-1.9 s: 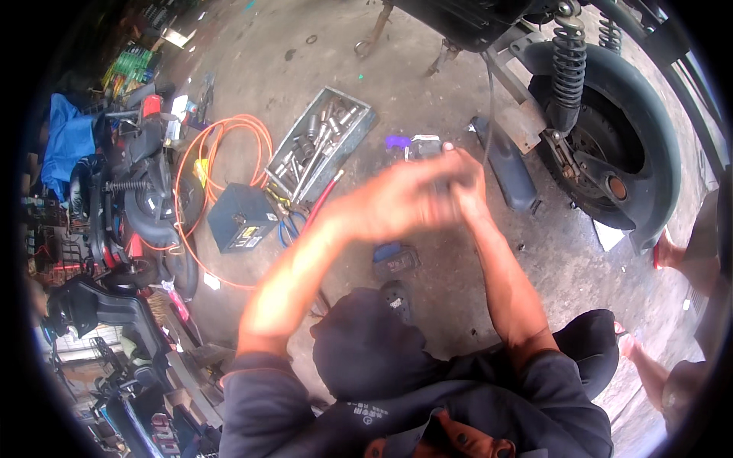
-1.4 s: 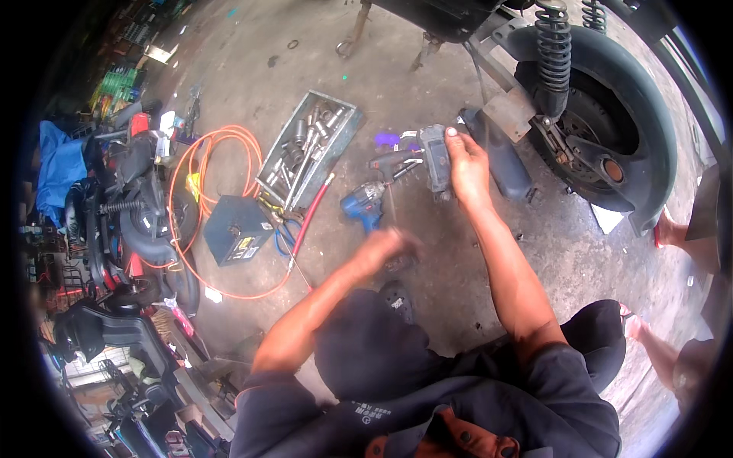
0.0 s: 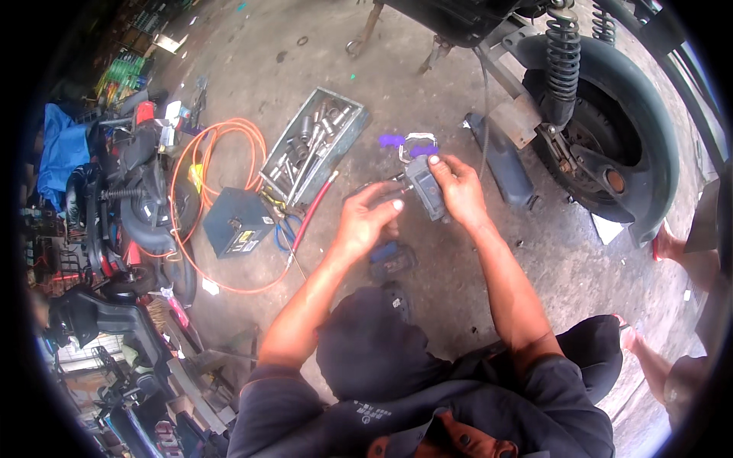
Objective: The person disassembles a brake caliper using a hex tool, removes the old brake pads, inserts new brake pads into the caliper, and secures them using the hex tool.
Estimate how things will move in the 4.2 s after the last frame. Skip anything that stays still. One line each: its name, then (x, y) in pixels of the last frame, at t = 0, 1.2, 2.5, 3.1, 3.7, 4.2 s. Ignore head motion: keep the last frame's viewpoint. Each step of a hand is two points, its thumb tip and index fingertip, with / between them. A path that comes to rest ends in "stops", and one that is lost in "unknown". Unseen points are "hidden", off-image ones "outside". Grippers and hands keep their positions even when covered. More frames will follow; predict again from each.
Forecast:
grey brake caliper: (427, 188) (424, 185) (444, 175) (439, 176) (443, 172) (446, 177)
T-handle hex key with black and orange grip: (387, 197) (392, 187) (415, 203) (412, 208) (406, 203) (419, 202)
left hand: (401, 203)/(402, 191) (407, 186)/(397, 174) (428, 206)/(427, 182) (431, 216)/(433, 189) (394, 209)/(385, 216) (408, 207)/(394, 214)
right hand: (435, 158)/(442, 157) (434, 155)/(441, 155) (457, 136)/(435, 146) (454, 138)/(433, 145) (462, 138)/(443, 144) (463, 144)/(451, 147)

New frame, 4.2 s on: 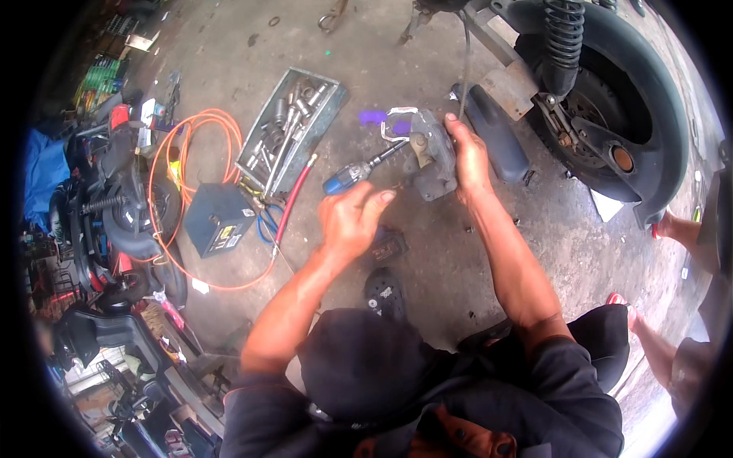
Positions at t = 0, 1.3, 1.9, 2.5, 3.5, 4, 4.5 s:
grey brake caliper: (433, 155) (443, 149) (448, 150) (448, 140) (462, 145) (454, 141) (432, 130)
T-handle hex key with black and orange grip: (403, 185) (444, 193) (459, 199) (450, 196) (481, 213) (481, 217) (457, 205)
left hand: (390, 193)/(376, 200) (434, 205)/(431, 225) (438, 210)/(430, 243) (449, 210)/(450, 224) (473, 229)/(468, 235) (478, 231)/(470, 241) (463, 217)/(464, 225)
right hand: (450, 118)/(437, 122) (462, 116)/(457, 126) (480, 130)/(467, 130) (487, 131)/(474, 125) (489, 129)/(476, 130) (488, 124)/(473, 123) (469, 119)/(454, 118)

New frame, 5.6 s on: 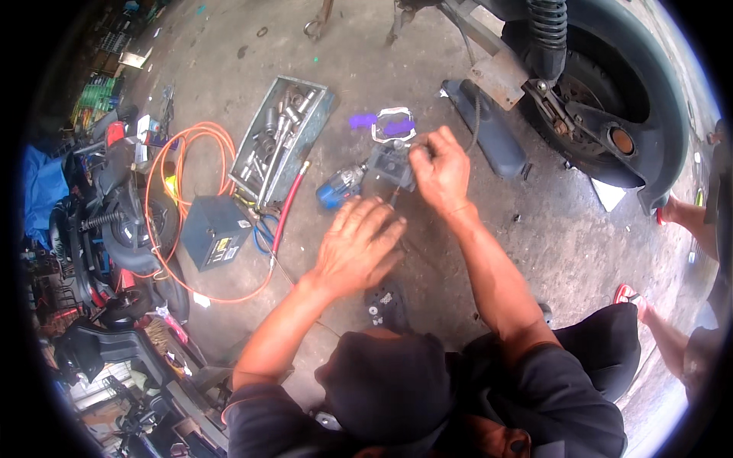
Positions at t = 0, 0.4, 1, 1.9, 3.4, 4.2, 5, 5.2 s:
grey brake caliper: (392, 167) (406, 161) (387, 136) (397, 143) (415, 145) (416, 143) (395, 147) (409, 160)
T-handle hex key with black and orange grip: (391, 202) (353, 186) (329, 166) (328, 160) (344, 234) (321, 207) (315, 206) (336, 212)
left hand: (396, 250)/(403, 219) (395, 206)/(393, 198) (371, 182)/(333, 153) (350, 176)/(348, 161) (338, 250)/(332, 235) (304, 294)/(328, 190) (255, 197)/(288, 195) (264, 197)/(284, 177)
right hand: (420, 148)/(421, 143) (435, 147)/(435, 142) (427, 124)/(421, 126) (388, 120)/(393, 120) (434, 105)/(407, 113) (432, 105)/(403, 120) (401, 121)/(396, 121) (413, 127)/(408, 128)

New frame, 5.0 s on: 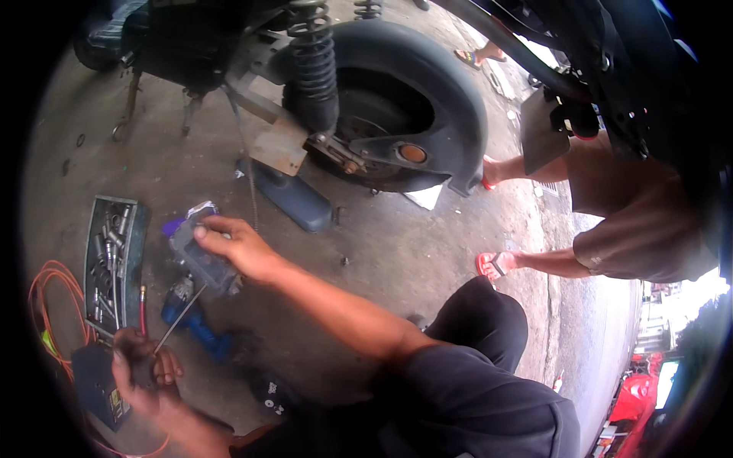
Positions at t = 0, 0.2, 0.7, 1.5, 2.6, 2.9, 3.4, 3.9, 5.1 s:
grey brake caliper: (204, 255) (221, 261) (222, 247) (225, 245) (208, 246) stops
T-handle hex key with black and orange grip: (163, 341) (181, 339) (178, 329) (169, 357) (176, 335) (173, 340) (174, 340) (170, 322) (162, 346)
left hand: (115, 351)/(138, 339) (121, 347)/(128, 320) (176, 353)/(156, 330) (206, 397)/(148, 334) (195, 310)/(186, 297) (190, 302)/(175, 301) (197, 314)/(187, 300) (187, 300)/(174, 292) (178, 376)/(121, 341)
right hand: (199, 230)/(199, 227) (212, 230)/(211, 229) (218, 217)/(215, 218) (217, 206)/(205, 218) (203, 201)/(192, 223) (204, 202)/(191, 221) (204, 203)/(193, 225) (204, 199)/(192, 219) (200, 214)/(200, 218)

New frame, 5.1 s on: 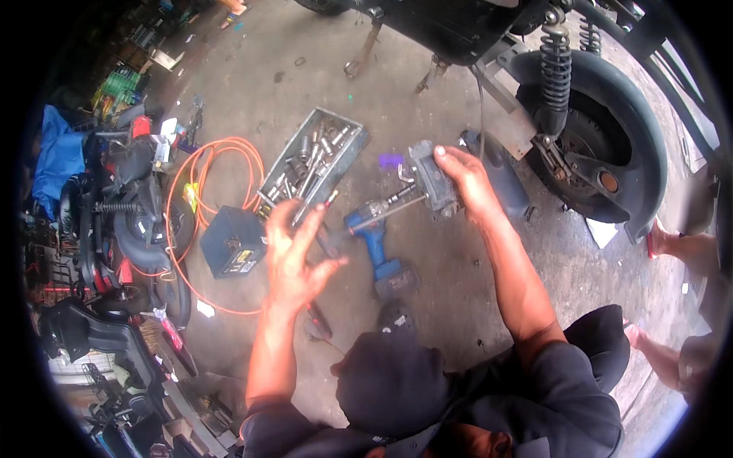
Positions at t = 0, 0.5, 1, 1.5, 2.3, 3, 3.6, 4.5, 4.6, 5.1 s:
grey brake caliper: (433, 177) (422, 187) (416, 185) (421, 189) (424, 190) (416, 194) (415, 188) (439, 171) (434, 169) (433, 173)
T-handle hex key with black and orange grip: (354, 229) (349, 254) (342, 243) (350, 247) (353, 247) (348, 256) (342, 248) (353, 213) (347, 210) (344, 223)
small metal caliper pin: hidden hidden hidden (414, 211) (416, 210) (412, 217) (407, 212) (429, 185) (423, 183) (417, 189)
left hand: (347, 260)/(320, 206) (313, 268)/(298, 233) (301, 233)/(325, 233) (332, 268)/(327, 244) (321, 256)/(305, 234) (326, 268)/(322, 251) (313, 252)/(317, 240) (401, 189)/(396, 191) (395, 187)/(390, 189) (400, 197)/(400, 191)
right hand: (439, 150)/(428, 155) (426, 163)/(427, 159) (419, 165)/(425, 158) (421, 167)/(426, 162) (424, 166)/(429, 161) (414, 172)/(418, 165) (413, 165)/(420, 159) (448, 134)/(428, 149) (444, 132)/(424, 147) (437, 138)/(425, 152)

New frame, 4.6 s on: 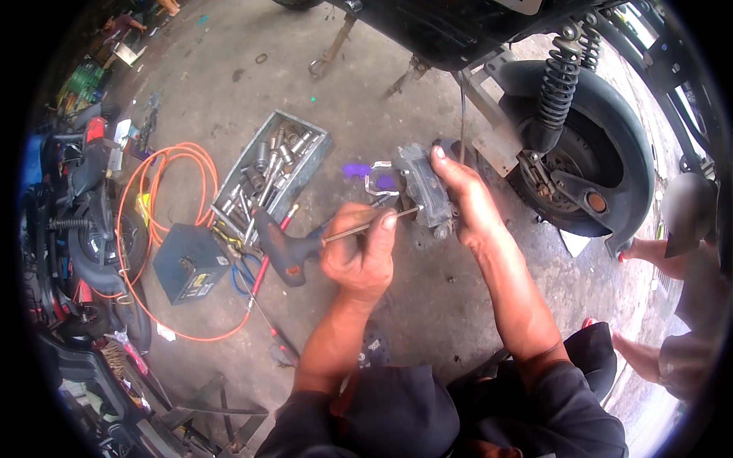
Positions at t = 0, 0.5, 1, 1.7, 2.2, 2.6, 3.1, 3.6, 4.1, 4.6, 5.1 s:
grey brake caliper: (424, 189) (421, 192) (412, 198) (415, 211) (412, 209) (406, 213) (420, 212) (428, 204) (416, 218) (412, 222) (424, 219)
T-handle hex key with black and orange grip: (328, 239) (322, 253) (311, 250) (326, 265) (341, 251) (340, 253) (322, 232) (373, 208) (362, 176) (373, 177) (327, 191)
small metal caliper pin: (418, 208) (407, 213) (398, 221) (401, 232) (401, 231) (397, 238) (379, 236) (393, 243) (393, 245) stops
left hand: (386, 213)/(379, 215) (389, 223)/(387, 215) (359, 216)/(366, 233) (393, 235)/(396, 231) (401, 235)/(399, 222) (394, 240)/(391, 234) (362, 242)/(363, 243) (385, 238)/(378, 242) (393, 216)/(394, 216) (389, 222)/(390, 223) (371, 223)/(374, 217)
right hand: (440, 149)/(412, 162) (429, 154)/(410, 168) (418, 164)/(408, 173) (418, 183)/(414, 188) (415, 182)/(412, 186) (407, 190)/(407, 189) (422, 188)/(422, 189) (432, 176)/(427, 181) (419, 191)/(417, 195) (413, 198)/(417, 196) (430, 185)/(417, 193)

